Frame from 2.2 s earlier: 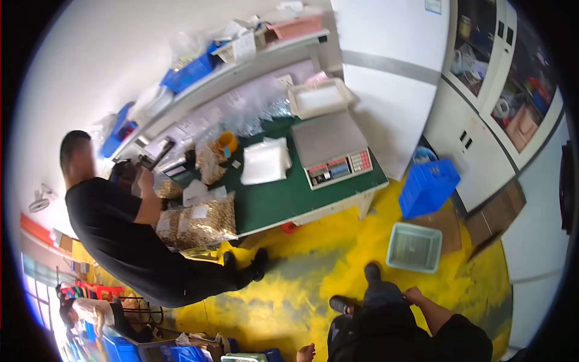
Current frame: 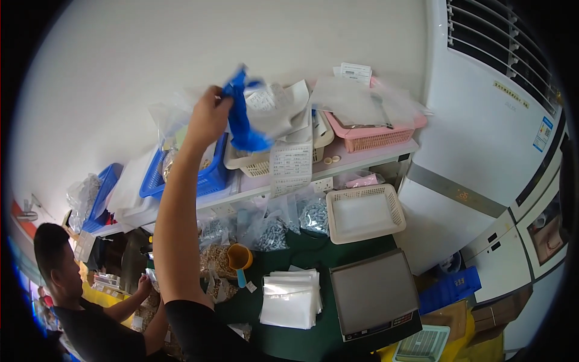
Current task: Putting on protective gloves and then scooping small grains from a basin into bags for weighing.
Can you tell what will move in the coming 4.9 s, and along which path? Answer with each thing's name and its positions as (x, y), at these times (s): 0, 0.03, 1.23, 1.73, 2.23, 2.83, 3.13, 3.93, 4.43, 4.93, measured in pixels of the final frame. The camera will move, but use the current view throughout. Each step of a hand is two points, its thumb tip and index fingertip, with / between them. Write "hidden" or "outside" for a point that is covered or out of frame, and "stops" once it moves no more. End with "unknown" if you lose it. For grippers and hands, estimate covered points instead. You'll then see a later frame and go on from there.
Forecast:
blue disposable glove: (242, 113) (241, 110) hidden hidden (216, 110) outside outside outside outside outside
blue disposable glove: hidden hidden hidden (297, 103) (249, 86) (336, 343) outside outside outside (286, 339)
left hand: (232, 104)/(229, 100) (228, 100)/(225, 96) (298, 114)/(296, 109) (295, 98)/(291, 95) (220, 50)/(223, 57) (336, 341)/(332, 341) outside outside outside (270, 361)/(268, 360)
right hand: outside outside outside outside outside (389, 357)/(387, 336) (364, 357)/(354, 352) outside (287, 361)/outside (314, 335)/(316, 340)

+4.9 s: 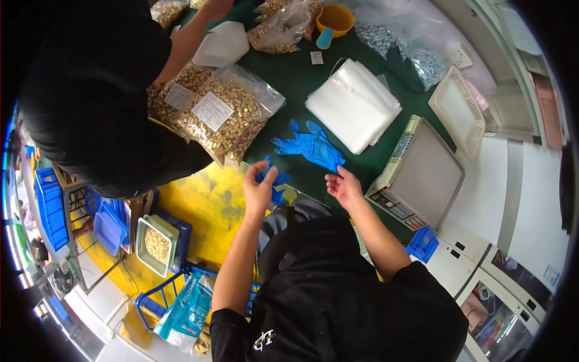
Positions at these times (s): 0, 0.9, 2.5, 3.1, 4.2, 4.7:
blue disposable glove: (273, 181) (338, 188) (250, 209) (235, 210) (246, 204) (242, 215)
blue disposable glove: (312, 147) (290, 155) stops
left hand: (274, 166)/(270, 162) (325, 205)/(318, 207) (262, 233)/(262, 239) (271, 236)/(280, 246) (251, 226)/(252, 227) (254, 226)/(256, 229)
right hand: (338, 165)/(335, 171) (336, 211)/(340, 210) (252, 207)/(249, 205) (239, 202)/(220, 198) (255, 204)/(261, 207) (246, 203)/(242, 207)

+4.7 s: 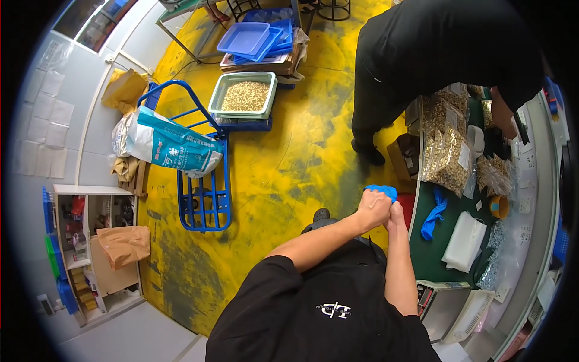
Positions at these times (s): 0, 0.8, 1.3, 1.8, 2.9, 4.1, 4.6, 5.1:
blue disposable glove: (383, 192) (412, 195) (384, 203) (382, 221) (414, 228) (360, 202) (384, 202) (393, 211)
left hand: (388, 207)/(381, 208) (406, 219)/(399, 220) (384, 222)/(372, 222) (378, 240)/(366, 241) (406, 244)/(401, 241) (369, 231)/(366, 227) (365, 235)/(362, 235) (373, 249)/(366, 248)
right hand: (388, 191)/(381, 189) (415, 189)/(411, 179) (394, 198)/(384, 203) (384, 218)/(381, 211) (415, 225)/(405, 211) (389, 203)/(372, 190) (408, 187)/(387, 168) (423, 185)/(389, 164)

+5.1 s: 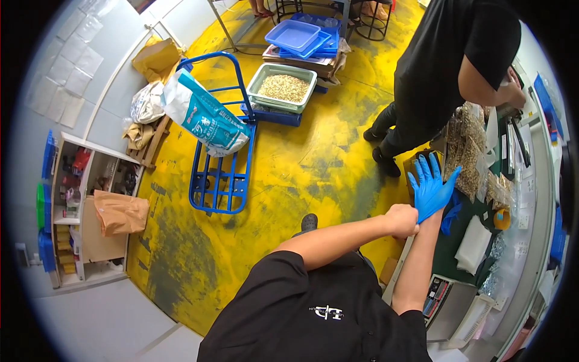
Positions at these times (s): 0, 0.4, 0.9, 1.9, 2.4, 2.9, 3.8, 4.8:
blue disposable glove: (432, 192) (421, 203) (403, 207) hidden hidden hidden hidden hidden
left hand: (411, 227)/(404, 227) (397, 241)/(393, 236) (388, 232)/(377, 234) (389, 250)/(385, 242) (399, 213)/(390, 206) (439, 204)/(436, 204) (443, 193)/(442, 190) (447, 224)/(440, 218)
right hand: (456, 172)/(430, 154) (439, 180)/(424, 182) (426, 202)/(412, 180) (407, 190)/(404, 190) (402, 187)/(417, 185) (444, 176)/(435, 180) (430, 176)/(424, 185) (439, 182)/(436, 177)

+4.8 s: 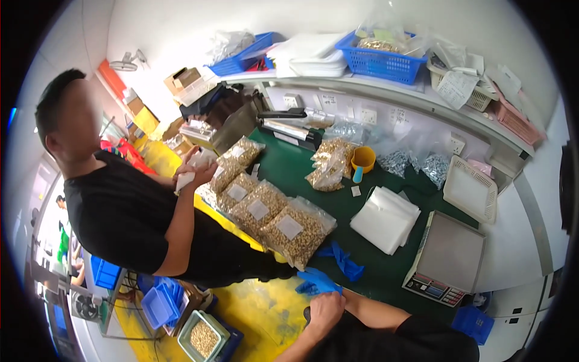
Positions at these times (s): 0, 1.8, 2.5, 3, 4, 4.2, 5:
blue disposable glove: (343, 261) (341, 260) (330, 308) (330, 335) (304, 312) (303, 318) (311, 317)
left hand: (342, 296)/(335, 302) (350, 278)/(348, 281) (340, 316)/(339, 320) (340, 336)/(339, 340) (312, 320)/(307, 319) (324, 329)/(321, 324) (306, 319)/(304, 324)
right hand: (303, 276)/(298, 274) (360, 270)/(364, 263) (339, 319)/(339, 319) (339, 328)/(342, 332) (324, 312)/(327, 309) (318, 314)/(327, 309) (317, 332)/(318, 330)

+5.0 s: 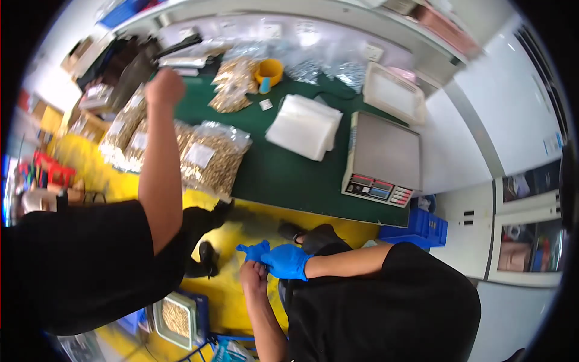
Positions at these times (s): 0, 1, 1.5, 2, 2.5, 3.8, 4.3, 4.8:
blue disposable glove: (254, 252) (253, 235) (296, 218) (257, 237) (289, 224) (297, 229) (312, 230) (304, 235)
left hand: (252, 257)/(251, 263) (250, 235)/(249, 221) (298, 222)/(295, 205) (278, 235)/(277, 229) (290, 228)/(286, 215) (298, 228)/(288, 218) (311, 227)/(308, 214) (310, 229)/(302, 215)
right hand: (269, 268)/(269, 265) (269, 264)/(261, 262) (303, 250)/(303, 246) (365, 122)/(364, 122) (381, 101)/(384, 101) (313, 241)/(318, 239) (326, 259)/(330, 254) (329, 264)/(328, 261)

